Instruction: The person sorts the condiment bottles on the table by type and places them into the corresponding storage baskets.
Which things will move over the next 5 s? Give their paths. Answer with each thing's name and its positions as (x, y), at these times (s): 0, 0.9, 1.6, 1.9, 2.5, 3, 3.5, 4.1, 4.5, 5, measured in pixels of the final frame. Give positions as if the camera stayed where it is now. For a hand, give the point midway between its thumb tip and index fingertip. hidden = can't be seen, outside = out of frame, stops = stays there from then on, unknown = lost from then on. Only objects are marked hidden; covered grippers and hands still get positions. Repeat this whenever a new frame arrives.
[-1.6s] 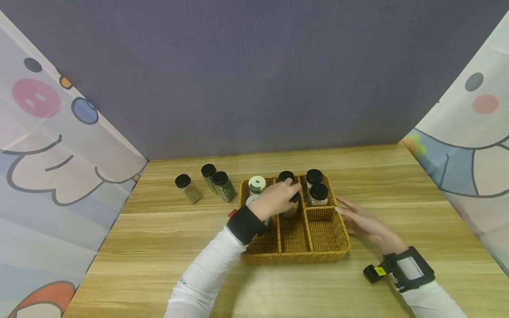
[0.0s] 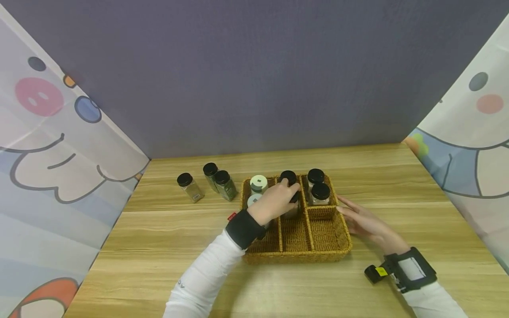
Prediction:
left hand: (301, 200) (278, 187) (252, 182) (239, 181) (219, 181) (206, 179) (198, 179) (194, 179) (190, 181) (188, 180)

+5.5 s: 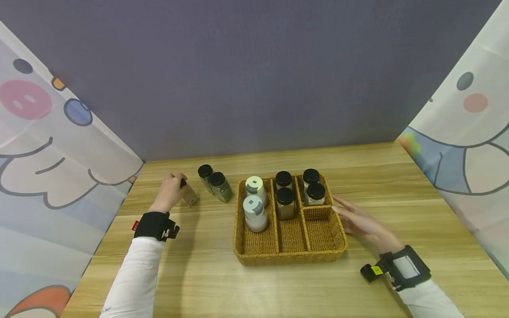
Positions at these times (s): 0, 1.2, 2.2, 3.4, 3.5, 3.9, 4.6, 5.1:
black-lidded jar of tan spice: (188, 192) (193, 191) (197, 189) (222, 182) (226, 183) (236, 185) (255, 190) (271, 199)
left hand: (181, 184) (187, 183) (194, 180) (222, 172) (225, 172) (235, 171) (259, 174) (279, 183)

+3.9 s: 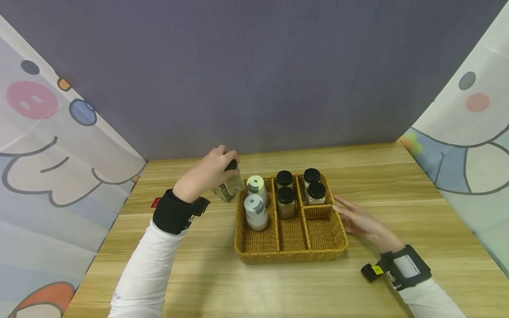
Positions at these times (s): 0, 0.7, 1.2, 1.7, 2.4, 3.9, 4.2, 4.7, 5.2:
black-lidded jar of tan spice: (234, 178) (254, 182) (271, 189) (283, 203) (290, 217) (292, 229) stops
left hand: (236, 169) (260, 173) (279, 182) (291, 193) (304, 208) (304, 223) stops

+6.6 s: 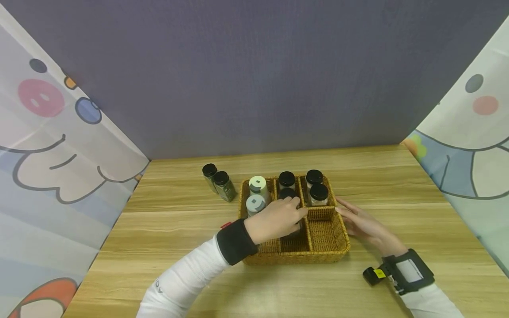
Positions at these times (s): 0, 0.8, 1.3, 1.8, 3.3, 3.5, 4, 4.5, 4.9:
left hand: (306, 224) (276, 198) (252, 186) (236, 184) (227, 178) stops

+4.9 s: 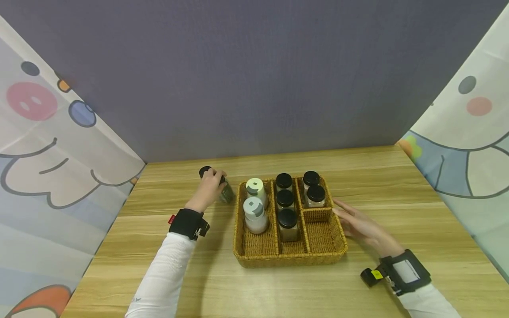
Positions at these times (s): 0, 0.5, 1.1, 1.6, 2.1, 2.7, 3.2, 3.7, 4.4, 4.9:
black-lidded jar of green leaves: (226, 189) (228, 186) (229, 184) (235, 181) (244, 179) (263, 182) (279, 183) (290, 187) (310, 196) (322, 203)
left hand: (223, 181) (227, 178) (228, 175) (233, 171) (241, 169) (258, 170) (277, 174) (291, 178) (318, 188) (331, 197)

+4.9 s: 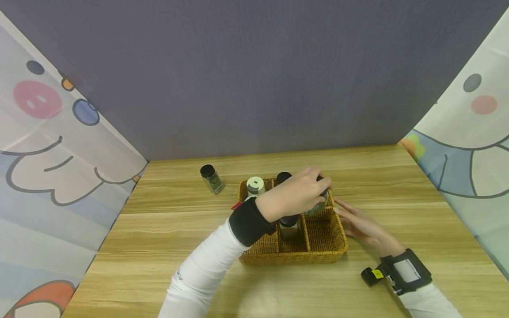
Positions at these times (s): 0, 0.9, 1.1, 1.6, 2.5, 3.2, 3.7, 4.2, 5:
black-lidded jar of green leaves: (317, 203) (325, 220) (325, 222) (324, 225) (323, 227) (324, 227) (322, 226) (319, 221) (319, 221)
left hand: (331, 196) (340, 217) (339, 218) (338, 220) (336, 223) (337, 223) (334, 223) (314, 212) (263, 185)

